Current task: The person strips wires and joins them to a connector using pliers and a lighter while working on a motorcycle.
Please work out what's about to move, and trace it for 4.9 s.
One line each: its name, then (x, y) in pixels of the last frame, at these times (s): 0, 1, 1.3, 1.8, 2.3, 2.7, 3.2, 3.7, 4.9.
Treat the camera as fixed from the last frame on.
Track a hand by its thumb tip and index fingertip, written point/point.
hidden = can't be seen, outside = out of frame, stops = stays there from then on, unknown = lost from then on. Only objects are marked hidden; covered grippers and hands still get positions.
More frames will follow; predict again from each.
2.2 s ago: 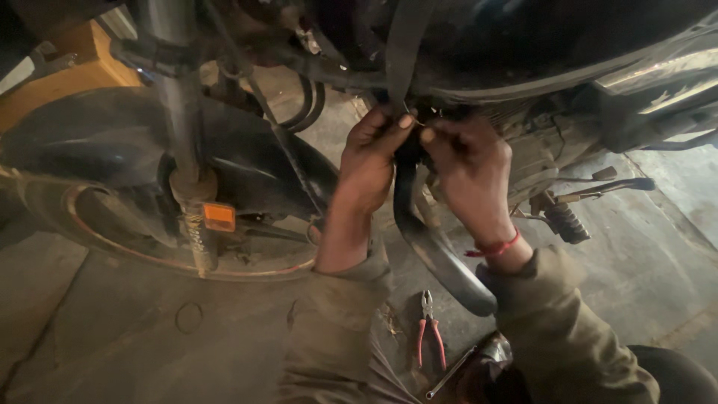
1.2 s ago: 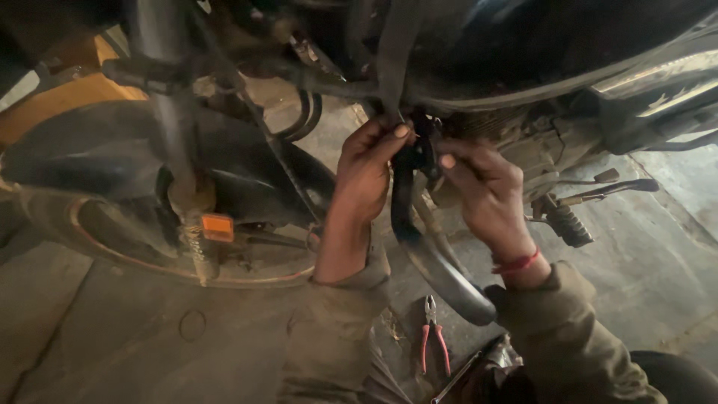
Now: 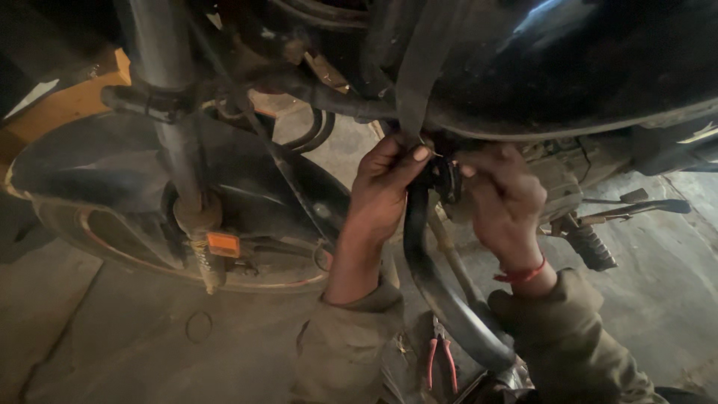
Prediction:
small brass terminal connector: (453, 163) (452, 165) (437, 154) hidden hidden hidden hidden (462, 164) (447, 163)
right hand: (475, 171)/(463, 153) (438, 166)/(446, 151) (441, 161)/(441, 147) (444, 159)/(444, 154) (449, 161)/(446, 144) (438, 163)/(438, 154) (461, 165)/(465, 146) (469, 175)/(477, 161) (457, 173)/(461, 167)

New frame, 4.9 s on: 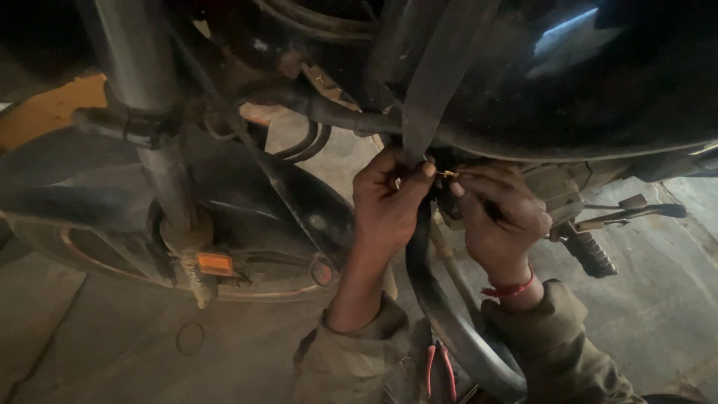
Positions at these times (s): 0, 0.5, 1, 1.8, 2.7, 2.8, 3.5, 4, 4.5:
left hand: (429, 166)/(426, 169) (430, 167)/(427, 170) (431, 165)/(426, 170) (432, 165)/(432, 164) (435, 163)/(436, 160) (435, 164)/(435, 158) (433, 162)/(436, 156) (434, 160)/(436, 154) (431, 159)/(434, 150)

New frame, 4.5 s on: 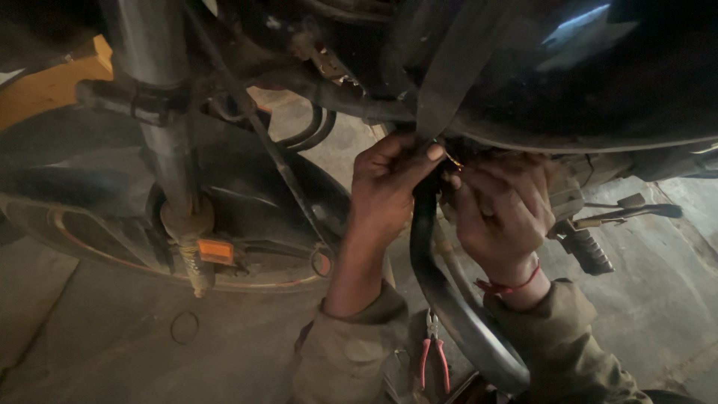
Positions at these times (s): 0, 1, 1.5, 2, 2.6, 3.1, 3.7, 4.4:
right hand: (462, 177)/(471, 176) (463, 170)/(472, 163) (465, 165)/(469, 163) (463, 168)/(472, 163) (478, 175)/(485, 173) (475, 175)/(471, 173) (479, 173)/(475, 184) (475, 168)/(481, 162)

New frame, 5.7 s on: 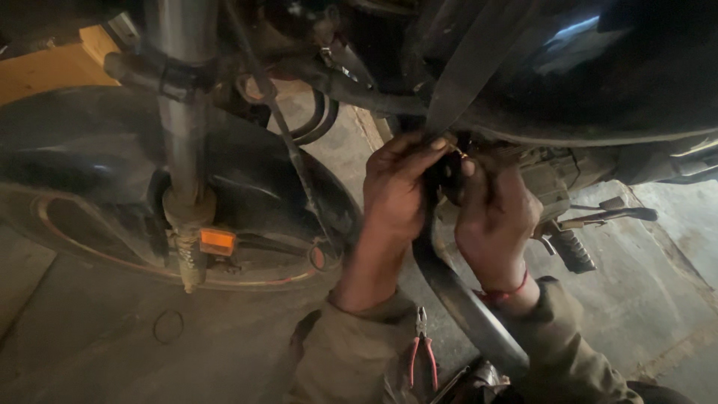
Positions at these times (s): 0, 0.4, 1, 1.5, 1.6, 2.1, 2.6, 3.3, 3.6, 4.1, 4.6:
left hand: (434, 145)/(443, 138) (447, 141)/(443, 153) (444, 145)/(443, 160) (443, 149)/(439, 163) (444, 150)/(438, 163) (443, 150)/(437, 161) (441, 148)/(443, 155) (440, 148)/(445, 148) (442, 149)/(446, 151) (443, 145)/(441, 161) (446, 147)/(448, 160)
right hand: (472, 165)/(474, 160) (476, 166)/(478, 160) (470, 166)/(469, 161) (469, 170)/(468, 159) (469, 172)/(467, 161) (471, 169)/(460, 159) (494, 154)/(476, 178) (477, 154)/(463, 167) (467, 159)/(457, 166) (472, 158)/(462, 162) (471, 162)/(464, 157)

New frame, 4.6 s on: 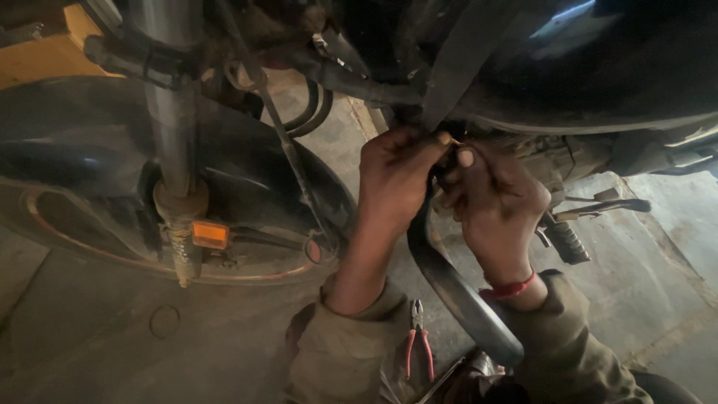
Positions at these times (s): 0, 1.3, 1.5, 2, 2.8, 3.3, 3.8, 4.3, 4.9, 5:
thin electrical wire: (449, 138) (446, 135) (445, 135) (445, 135) (443, 130) (439, 136) (437, 132) (438, 133) (431, 132) (431, 131)
left hand: (441, 137)/(443, 151) (441, 134)/(442, 142) (437, 134)/(440, 133) (439, 133)/(443, 132) (442, 137)/(444, 150) (434, 135)/(443, 136) (435, 137)/(443, 135) (436, 139)/(443, 138) (433, 139)/(433, 150) (433, 141)/(437, 148)
right hand: (466, 153)/(460, 148) (465, 162)/(460, 149) (470, 152)/(456, 152) (461, 160)/(465, 141) (461, 154)/(460, 150) (480, 150)/(449, 168) (457, 156)/(447, 165) (456, 158)/(449, 158) (455, 161)/(463, 151) (453, 158)/(461, 150)

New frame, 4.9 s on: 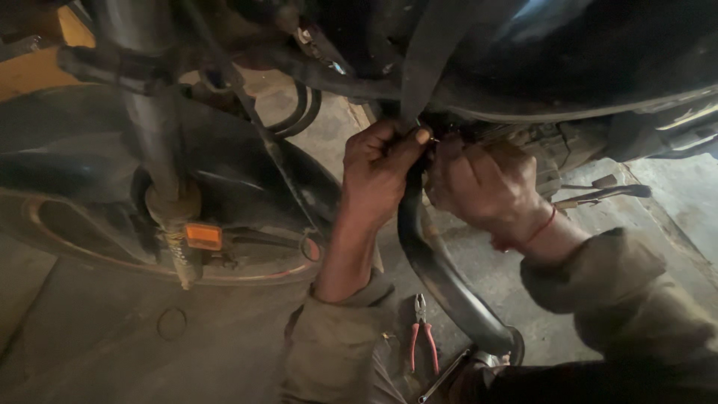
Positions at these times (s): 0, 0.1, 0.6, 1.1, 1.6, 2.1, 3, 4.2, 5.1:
small brass terminal connector: (434, 140) (435, 138) (430, 144) (432, 145) (431, 142) (432, 145) (431, 150) (423, 142) (413, 142)
thin electrical wire: (421, 126) (421, 124) (416, 131) (417, 128) (418, 126) (417, 126) (418, 123) (414, 131) (404, 128)
left hand: (424, 132)/(424, 143) (424, 134)/(428, 141) (408, 136)/(421, 126) (414, 134)/(423, 129) (419, 136)/(425, 131) (418, 134)/(422, 134) (419, 133)/(425, 134) (432, 155)/(422, 142) (423, 155)/(402, 159)
right hand: (446, 154)/(453, 143) (445, 150)/(451, 142) (453, 156)/(441, 177) (450, 146)/(434, 162) (433, 169)/(424, 165) (440, 157)/(435, 153) (430, 167)/(438, 161) (477, 244)/(474, 239) (396, 347)/(399, 343)

